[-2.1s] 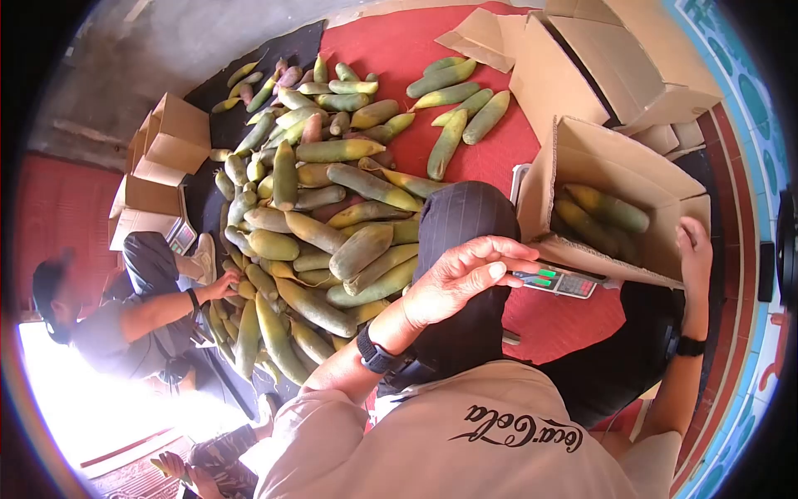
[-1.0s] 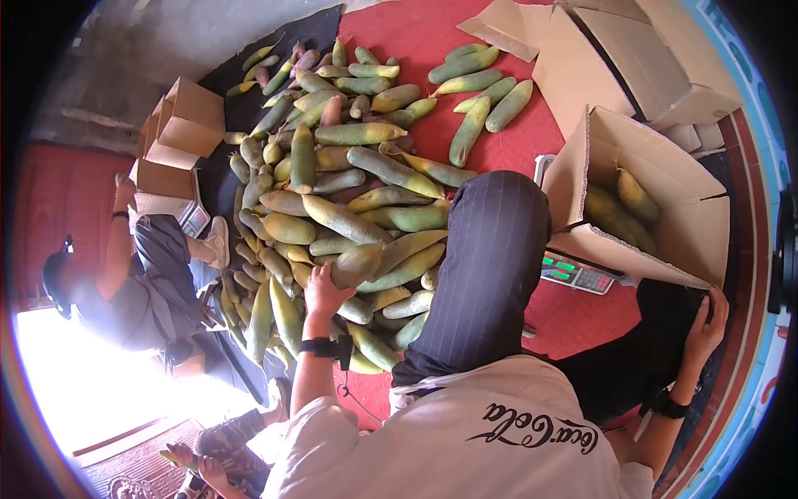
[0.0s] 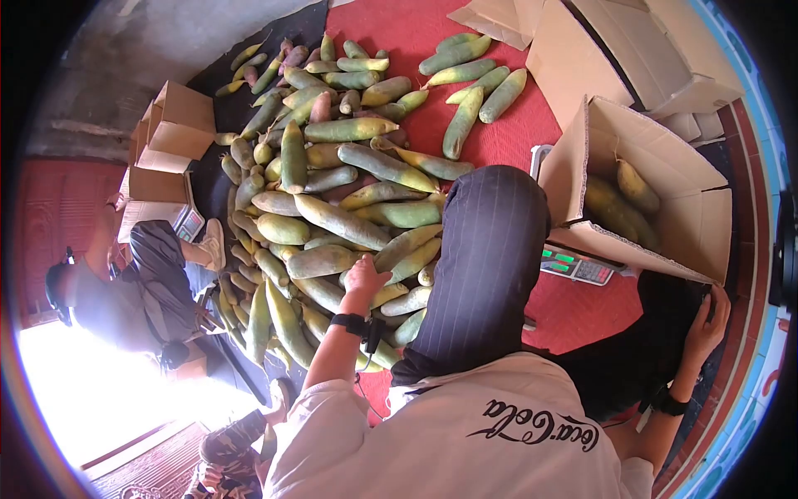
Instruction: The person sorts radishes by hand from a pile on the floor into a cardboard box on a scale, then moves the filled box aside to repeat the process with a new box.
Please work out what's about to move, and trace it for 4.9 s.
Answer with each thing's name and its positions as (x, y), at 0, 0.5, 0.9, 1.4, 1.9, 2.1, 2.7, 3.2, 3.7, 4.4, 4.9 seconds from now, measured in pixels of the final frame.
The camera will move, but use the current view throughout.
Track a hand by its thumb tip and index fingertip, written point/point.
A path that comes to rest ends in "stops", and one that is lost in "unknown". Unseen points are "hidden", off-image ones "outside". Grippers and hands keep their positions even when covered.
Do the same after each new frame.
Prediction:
long pale green radish with yellow tip: (407, 246) (373, 207) (527, 228) (659, 248) (655, 203) (620, 195) stops
long dark green radish with yellow tip: (387, 167) (387, 167) (387, 167) (387, 167) (387, 167) (387, 167) (387, 167) (399, 170) (400, 202) (594, 298) (649, 280)
left hand: (389, 275)/(367, 261) (360, 249)/(359, 253) (444, 317)/(447, 272) (584, 284)/(588, 224) (578, 281)/(601, 230) (578, 280)/(599, 229) (404, 167)/(397, 150) (368, 172)/(358, 144) (390, 235)/(367, 225) (518, 346)/(526, 289) (578, 300)/(594, 233)

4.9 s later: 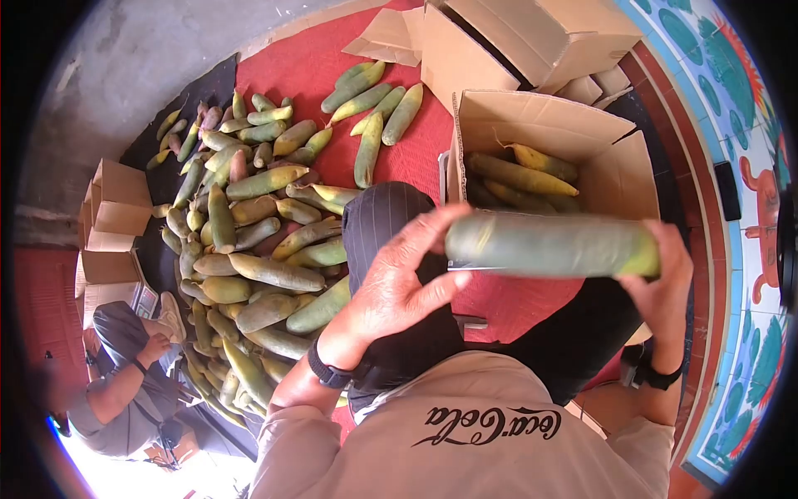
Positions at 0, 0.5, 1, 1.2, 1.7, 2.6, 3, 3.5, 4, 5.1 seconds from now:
long dark green radish with yellow tip: (552, 246) (547, 188) (520, 205) (520, 205) (520, 205) (520, 205) (520, 205) (520, 205) (520, 205) hidden
curved olive-green and yellow radish: (307, 237) (307, 237) (307, 237) (307, 237) (307, 237) (317, 233) (319, 239) (311, 231) (472, 161) (541, 167)
left hand: (468, 286)/(465, 220) (442, 249)/(446, 225) (437, 250)/(439, 230) (406, 247)/(412, 230) (304, 240)/(301, 234) (299, 252)/(287, 235) (309, 257)/(295, 241) (314, 259)/(301, 260) (484, 218)/(464, 175) (453, 201)/(446, 181)
right hand: (619, 271)/(642, 225) (591, 200)/(598, 178) (622, 184)/(620, 183) (656, 214)/(655, 206) (661, 256)/(660, 251) (661, 262)/(662, 259) (660, 260)/(660, 257) (660, 260)/(661, 257) (661, 263)/(663, 260) (664, 270)/(666, 268)

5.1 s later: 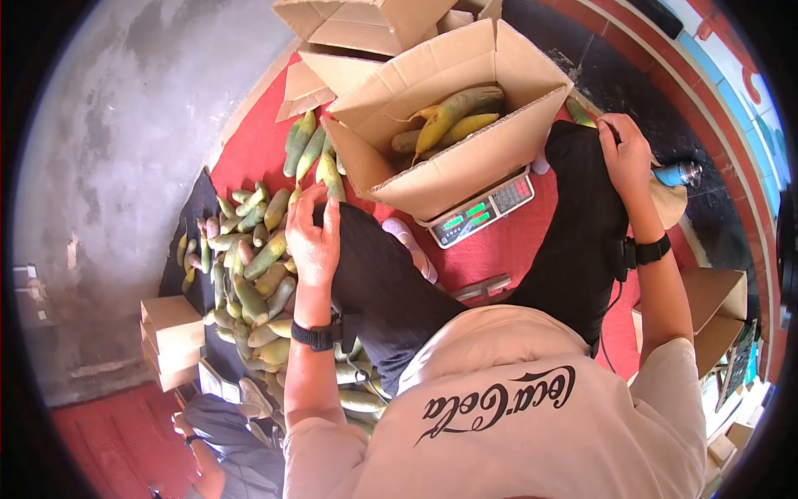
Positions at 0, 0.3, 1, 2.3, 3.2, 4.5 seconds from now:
left hand: (334, 199)/(323, 189) (337, 202)/(321, 194) (339, 224)/(322, 217) (348, 253)/(332, 240) (234, 322)/(214, 300) (277, 464)/(220, 485)
right hand: (605, 124)/(606, 120) (601, 120)/(599, 114) (591, 115)/(590, 108) (585, 118)/(586, 110) (577, 122)/(576, 116) (579, 124)/(579, 120)

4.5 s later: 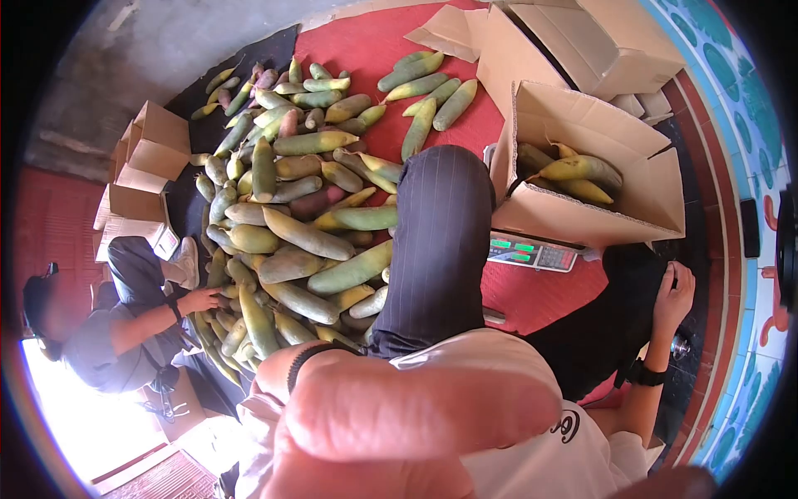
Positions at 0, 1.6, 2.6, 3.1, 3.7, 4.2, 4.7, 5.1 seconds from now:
thick grey-brown radish: (291, 264) (291, 264) (291, 264) (291, 264) (291, 264) (294, 265) (311, 273) (323, 274)
left hand: outside (512, 473)/outside (313, 467)/(209, 472) (308, 212)/(285, 183) (291, 279)/(276, 252) (296, 289)/(275, 266) (318, 298)/(291, 281) (323, 294)/(301, 272)

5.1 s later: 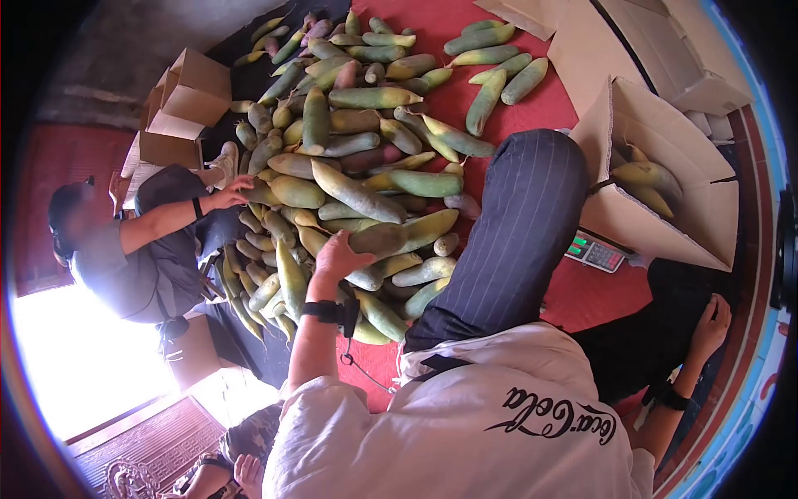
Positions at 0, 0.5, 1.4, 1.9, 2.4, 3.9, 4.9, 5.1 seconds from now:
thick grey-brown radish: (377, 240) (321, 208) stops
bent grey-green radish with yellow tip: (352, 143) (352, 143) (352, 143) (352, 143) (351, 148) (540, 260) (716, 213) (699, 212)
left hand: (371, 261)/(349, 234) (344, 229)/(335, 207) (417, 223)/(410, 206) (381, 156)/(372, 127) (369, 160)/(370, 155) (442, 250)/(459, 178) (597, 240)/(628, 189) (597, 239)/(632, 195)
right hand: (715, 300)/(717, 295) (715, 298)/(717, 294) (715, 296)/(717, 292) (715, 299)/(717, 296) (714, 301)/(715, 299) (660, 340)/(692, 306) (738, 272)/(744, 256) (729, 248)/(734, 237)

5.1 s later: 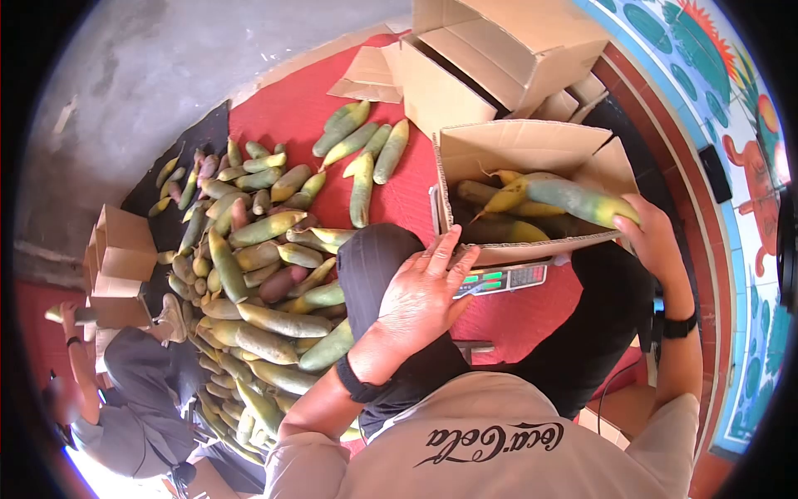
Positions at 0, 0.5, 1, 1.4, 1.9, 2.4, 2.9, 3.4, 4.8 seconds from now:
bent grey-green radish with yellow tip: (579, 201) (509, 213) stops
left hand: (465, 298)/(477, 248) (460, 295)/(477, 248) (456, 291)/(471, 252) (438, 315)/(442, 277) (418, 334)/(390, 296) (339, 301)/(322, 287) (359, 320)/(345, 303) (355, 306)/(342, 291) (310, 280)/(294, 279)
right hand: (621, 219)/(625, 203) (593, 199)/(589, 187) (637, 259)/(640, 249) (632, 278)/(634, 268) (638, 277)/(640, 267) (644, 274)/(645, 266) (642, 274)/(644, 265) (641, 273)/(644, 265) (636, 269)/(637, 262)

